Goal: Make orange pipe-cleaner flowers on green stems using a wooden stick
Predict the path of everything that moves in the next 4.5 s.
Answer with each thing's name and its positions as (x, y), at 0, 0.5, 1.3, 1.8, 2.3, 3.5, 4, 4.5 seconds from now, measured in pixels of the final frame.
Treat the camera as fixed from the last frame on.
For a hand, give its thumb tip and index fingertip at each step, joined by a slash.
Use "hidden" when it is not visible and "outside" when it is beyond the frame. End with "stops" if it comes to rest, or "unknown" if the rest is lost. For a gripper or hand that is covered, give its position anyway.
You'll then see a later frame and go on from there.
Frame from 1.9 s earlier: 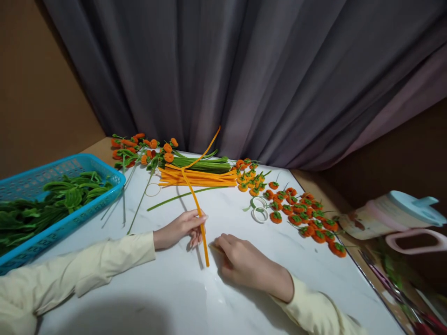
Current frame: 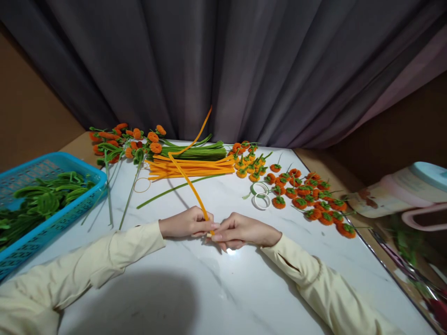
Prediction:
long orange pipe cleaner: (185, 177) (185, 178) (185, 180) (186, 177) (185, 177) (179, 177) (185, 169) (167, 155)
left hand: (222, 225)/(204, 234) (222, 226)/(204, 234) (220, 232)/(207, 239) (220, 230)/(205, 237) (221, 226)/(201, 234) (218, 208)/(205, 232) (223, 217)/(209, 237) (214, 219)/(218, 203)
right hand: (214, 237)/(220, 251) (213, 246)/(208, 249) (213, 244)/(216, 252) (214, 241)/(225, 252) (214, 239)/(214, 239) (219, 229)/(213, 215) (218, 235)/(210, 220) (219, 207)/(221, 209)

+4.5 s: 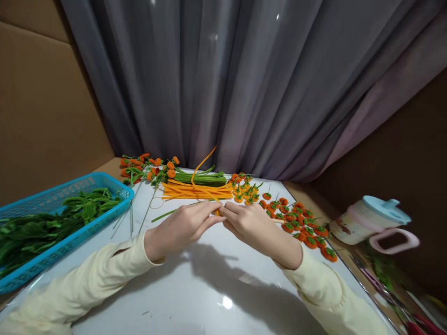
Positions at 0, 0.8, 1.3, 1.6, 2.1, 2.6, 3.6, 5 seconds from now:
long orange pipe cleaner: (193, 179) hidden hidden (246, 327) outside outside outside outside
thin wooden stick: hidden hidden hidden (224, 221) (222, 232) (221, 240) (217, 256) (233, 286)

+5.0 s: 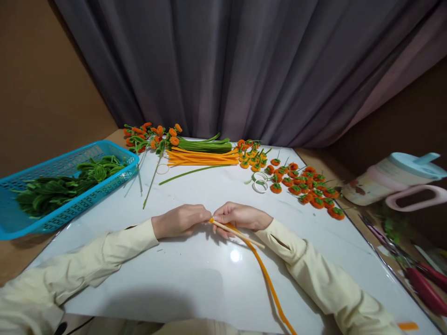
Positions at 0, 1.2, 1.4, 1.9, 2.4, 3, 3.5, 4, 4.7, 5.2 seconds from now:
long orange pipe cleaner: (276, 300) (287, 295) (287, 296) (281, 296) (277, 300) (276, 298) (275, 297) (277, 298) (286, 276) (286, 275)
thin wooden stick: (236, 233) (236, 226) (235, 224) (233, 226) (235, 216) (231, 200) (231, 201) (228, 200) (226, 200) (220, 202)
left hand: (202, 221)/(211, 225) (212, 204)/(201, 216) (210, 205)/(201, 218) (202, 211)/(206, 216) (204, 215)/(212, 212) (203, 209)/(213, 201) (203, 211)/(215, 198) (203, 209)/(212, 204) (206, 197)/(205, 207) (206, 195)/(202, 210)
right hand: (213, 221)/(216, 232) (209, 204)/(212, 213) (209, 204)/(212, 214) (208, 209)/(211, 223) (209, 211)/(210, 230) (208, 207)/(210, 226) (208, 207)/(207, 225) (209, 207)/(204, 223) (209, 210)/(203, 222) (208, 211)/(203, 222)

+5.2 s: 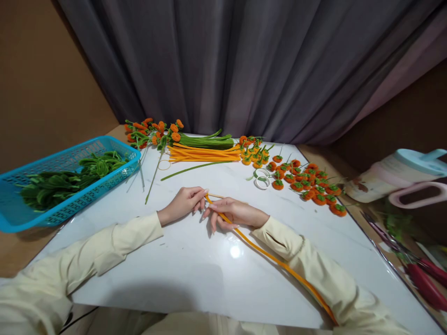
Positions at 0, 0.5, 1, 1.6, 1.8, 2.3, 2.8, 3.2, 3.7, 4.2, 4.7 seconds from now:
long orange pipe cleaner: (288, 269) (287, 268) (287, 269) (287, 268) (287, 268) (286, 269) (287, 268) (288, 261) (287, 260) (285, 261) (286, 268)
thin wooden stick: (222, 197) (222, 198) (221, 198) (221, 198) (221, 198) (221, 198) (221, 198) (225, 205) (229, 215) (232, 225) (227, 218)
left hand: (208, 191)/(204, 206) (210, 190)/(204, 206) (211, 190)/(205, 205) (211, 190)/(204, 205) (210, 190)/(204, 205) (210, 190)/(204, 205) (210, 191)/(203, 207) (211, 196)/(202, 212) (210, 202)/(202, 216) (210, 209)/(208, 219) (208, 208)/(209, 216)
right hand: (210, 206)/(205, 217) (210, 206)/(205, 218) (210, 206)/(205, 218) (210, 207)/(204, 218) (210, 206)/(205, 218) (210, 206)/(205, 218) (209, 207)/(205, 219) (211, 203)/(216, 215) (215, 200)/(224, 209) (212, 207)/(223, 215) (211, 202)/(215, 214)

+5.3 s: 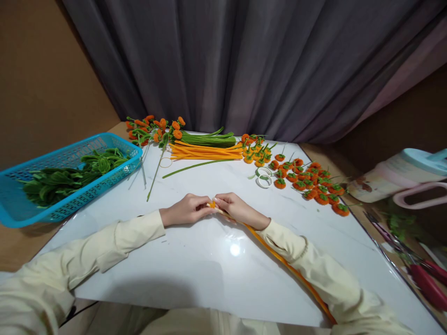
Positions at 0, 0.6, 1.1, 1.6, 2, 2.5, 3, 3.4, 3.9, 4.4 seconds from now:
thin wooden stick: (228, 215) (228, 215) (230, 215) (230, 214) (230, 213) (236, 219) (240, 217) (240, 219) stops
left hand: (214, 210)/(213, 212) (215, 210)/(209, 215) (216, 206)/(210, 212) (217, 203)/(211, 211) (214, 192)/(209, 209) (215, 198)/(203, 212) (213, 200)/(203, 214) (211, 206)/(214, 212) (210, 211)/(213, 212) (208, 210)/(213, 212)
right hand: (212, 199)/(219, 210) (211, 200)/(219, 212) (212, 200)/(219, 211) (213, 199)/(220, 210) (213, 197)/(218, 210) (212, 198)/(218, 210) (211, 198)/(221, 212) (213, 203)/(221, 216) (215, 206)/(219, 220) (215, 209)/(215, 222)

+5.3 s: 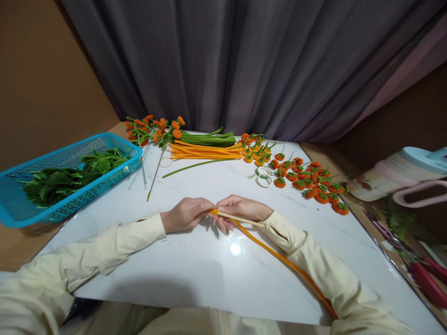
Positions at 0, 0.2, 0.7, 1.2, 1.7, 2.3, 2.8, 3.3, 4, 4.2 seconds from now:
long orange pipe cleaner: (288, 263) (288, 264) (288, 267) (285, 272) (264, 291) (253, 284) (278, 275) (285, 268) (286, 272) (286, 273)
thin wooden stick: (239, 219) (239, 220) (240, 220) (236, 202) (231, 196) (222, 198) (228, 208) (236, 221) (240, 215) (240, 212)
left hand: (207, 212)/(216, 211) (206, 212)/(218, 211) (209, 218)/(224, 209) (206, 196)/(214, 196) (208, 191)/(210, 196) (210, 194)/(208, 202) (213, 202)/(209, 211) (215, 201)/(205, 214) (216, 199)/(219, 195) (215, 197)/(215, 202)
right hand: (219, 211)/(218, 223) (216, 210)/(217, 224) (213, 210)/(215, 223) (211, 205)/(211, 221) (208, 210)/(211, 223) (214, 210)/(213, 221) (223, 208)/(229, 218) (221, 201)/(225, 211) (216, 201)/(220, 214) (214, 201)/(217, 213)

